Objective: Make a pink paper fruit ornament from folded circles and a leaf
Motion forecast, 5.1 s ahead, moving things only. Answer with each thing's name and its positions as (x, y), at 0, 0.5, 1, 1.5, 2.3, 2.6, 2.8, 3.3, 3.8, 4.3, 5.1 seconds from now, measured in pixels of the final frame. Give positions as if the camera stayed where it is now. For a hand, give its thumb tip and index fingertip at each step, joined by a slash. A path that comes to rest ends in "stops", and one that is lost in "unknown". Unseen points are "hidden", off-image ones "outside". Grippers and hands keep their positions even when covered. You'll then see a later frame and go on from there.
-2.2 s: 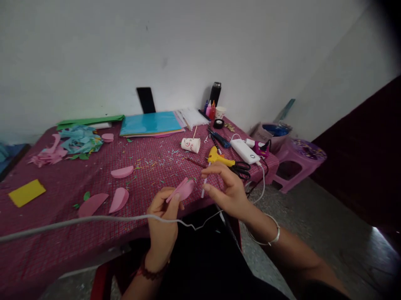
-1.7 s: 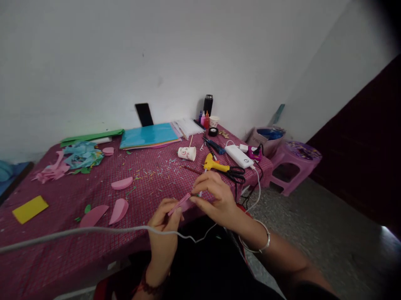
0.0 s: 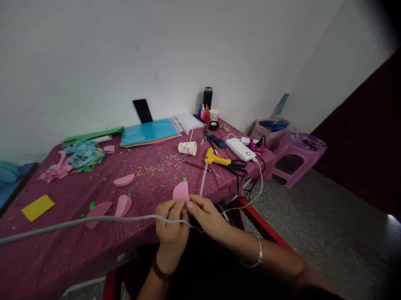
folded pink paper fruit with green stem: (181, 193) (180, 199) (167, 176) (164, 171) (157, 164) stops
yellow hot glue gun: (214, 157) (214, 157) (214, 157) (215, 159) (188, 168) stops
left hand: (184, 208)/(186, 202) (176, 197)/(178, 197) (167, 178)/(166, 182) (164, 181)/(164, 178) (173, 189)/(173, 182) (172, 188)/(173, 183) stops
right hand: (185, 204)/(183, 212) (187, 202)/(185, 210) (207, 170)/(202, 166) (216, 164)/(217, 157) (183, 173)/(184, 174) (185, 176)/(187, 177) stops

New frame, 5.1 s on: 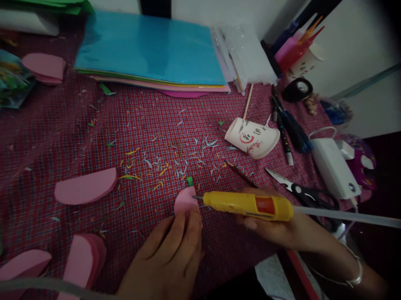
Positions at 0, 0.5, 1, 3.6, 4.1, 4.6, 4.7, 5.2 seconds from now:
folded pink paper fruit with green stem: (187, 203) (187, 204) (189, 210) (198, 249) (198, 249) (185, 203) stops
yellow hot glue gun: (250, 206) (251, 199) (243, 193) (295, 176) stops
green paper leaf: outside outside outside hidden outside (201, 189) (200, 186) (193, 184)
right hand: (240, 222)/(237, 215) (242, 219)/(241, 218) (240, 214)/(234, 207) outside unknown

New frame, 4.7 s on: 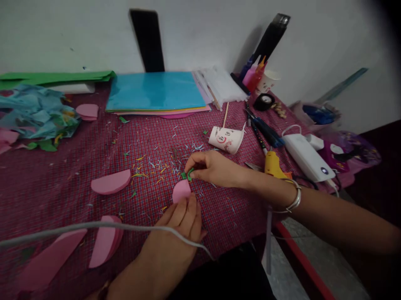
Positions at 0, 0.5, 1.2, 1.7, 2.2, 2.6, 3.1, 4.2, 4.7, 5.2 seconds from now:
small green paper scrap: (26, 253) hidden hidden hidden hidden hidden hidden hidden hidden (12, 144)
left hand: (195, 224)/(199, 208) (197, 222)/(196, 203) (196, 221)/(195, 203) (196, 221)/(196, 203) (196, 220)/(196, 203) (196, 220)/(196, 203) (195, 221)/(196, 203) (5, 272)/(27, 240) (6, 208)/(18, 205) (10, 145)/(24, 146)

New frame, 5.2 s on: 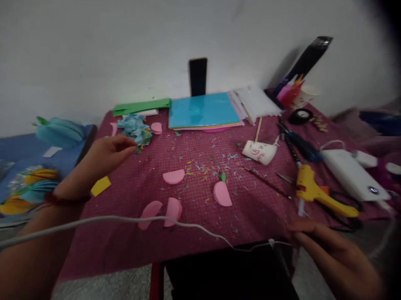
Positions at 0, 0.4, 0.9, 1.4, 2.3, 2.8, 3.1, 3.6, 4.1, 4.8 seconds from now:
creased pink paper circle: (172, 212) (172, 212) (172, 212) (172, 212) (173, 210) (172, 206) (170, 208) (161, 206) (193, 197) (235, 199)
creased pink paper circle: (179, 211) (179, 211) (179, 211) (179, 211) (179, 211) (176, 208) (174, 210) (166, 224) stops
left hand: (139, 151)/(140, 151) (222, 196)/(216, 195) (224, 196)/(219, 180) (167, 181)/(174, 169) (175, 223)/(170, 214) (165, 216)/(167, 213) (162, 212)/(160, 216) (157, 204)/(149, 199) (165, 185)/(180, 188) (224, 194)/(226, 195)

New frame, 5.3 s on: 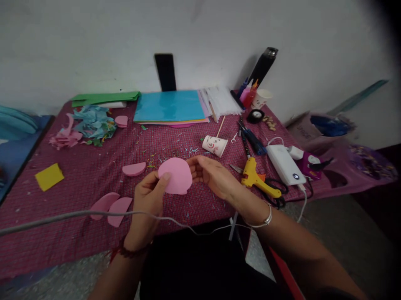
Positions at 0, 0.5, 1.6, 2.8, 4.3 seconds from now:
creased pink paper circle: (175, 176) (184, 199) (192, 201) (183, 197) (183, 186)
left hand: (171, 174)/(170, 178) (170, 184)/(191, 193) (191, 198)/(191, 205) (186, 203)/(183, 199) (171, 199)/(182, 196)
right hand: (194, 160)/(187, 167) (193, 196)/(194, 197) (194, 199)/(195, 199) (190, 200)/(192, 202) (203, 189)/(195, 188)

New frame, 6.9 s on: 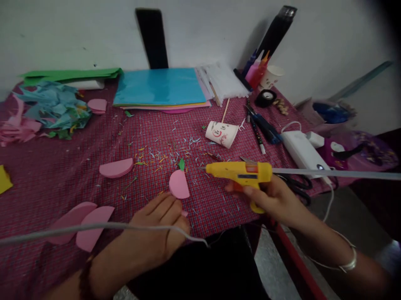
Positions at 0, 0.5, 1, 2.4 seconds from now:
yellow hot glue gun: (242, 175) (212, 174) (208, 178) (221, 191)
left hand: (171, 219)/(182, 223) (160, 219)/(180, 200) (160, 219)/(180, 202) (157, 221)/(177, 204)
right hand: (241, 187)/(233, 178) (214, 186)/(205, 166) (210, 190)/(200, 170) (222, 203)/(210, 190)

